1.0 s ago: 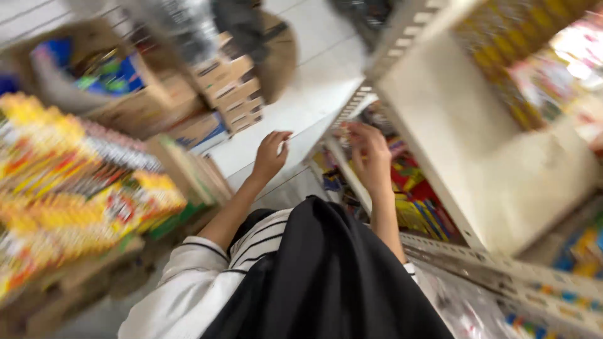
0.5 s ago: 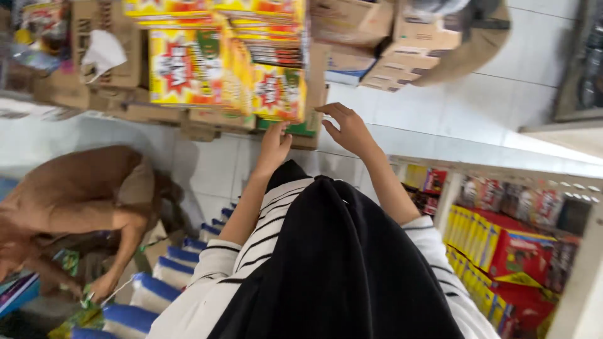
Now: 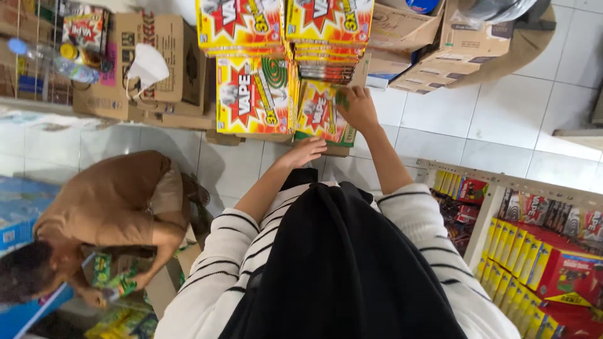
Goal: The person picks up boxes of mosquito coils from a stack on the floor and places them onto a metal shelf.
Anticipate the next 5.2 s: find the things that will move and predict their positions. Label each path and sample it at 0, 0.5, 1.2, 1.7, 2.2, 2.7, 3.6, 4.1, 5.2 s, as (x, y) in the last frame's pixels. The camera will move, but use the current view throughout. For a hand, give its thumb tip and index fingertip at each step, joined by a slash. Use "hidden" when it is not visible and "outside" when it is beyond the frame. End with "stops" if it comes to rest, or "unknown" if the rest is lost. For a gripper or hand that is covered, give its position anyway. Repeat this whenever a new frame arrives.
yellow VAPE mosquito coil box: (320, 111) (365, 141) (498, 222) outside outside outside outside outside hidden
left hand: (323, 138)/(325, 137) (350, 150)/(354, 139) (483, 223)/(503, 210) outside outside outside outside outside (317, 146)/(312, 134)
right hand: (336, 108)/(343, 90) (383, 151)/(392, 152) (527, 266)/outside outside outside outside outside outside (334, 110)/(347, 104)

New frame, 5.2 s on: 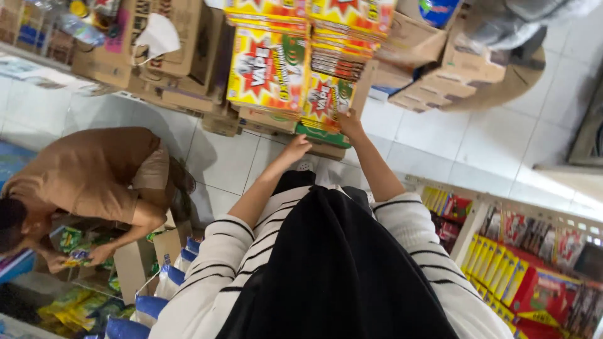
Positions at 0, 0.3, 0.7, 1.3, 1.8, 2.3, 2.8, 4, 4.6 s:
yellow VAPE mosquito coil box: (327, 100) (328, 102) (331, 115) (367, 119) (354, 110) (353, 99) (332, 87) (417, 168) (516, 269)
left hand: (315, 140)/(311, 130) (316, 139)/(316, 133) (322, 139)/(332, 140) (338, 158)/(342, 133) (341, 159)/(322, 120) (333, 142)/(326, 91) (289, 122)/(298, 75) (381, 154)/(396, 137) (494, 246)/(516, 231)
right hand: (336, 109)/(348, 105) (334, 114)/(341, 112) (339, 131)/(343, 128) (399, 151)/(394, 116) (390, 125)/(407, 97) (349, 115)/(369, 68) (315, 91)/(331, 46) (429, 194)/(462, 185) (529, 311)/(565, 321)

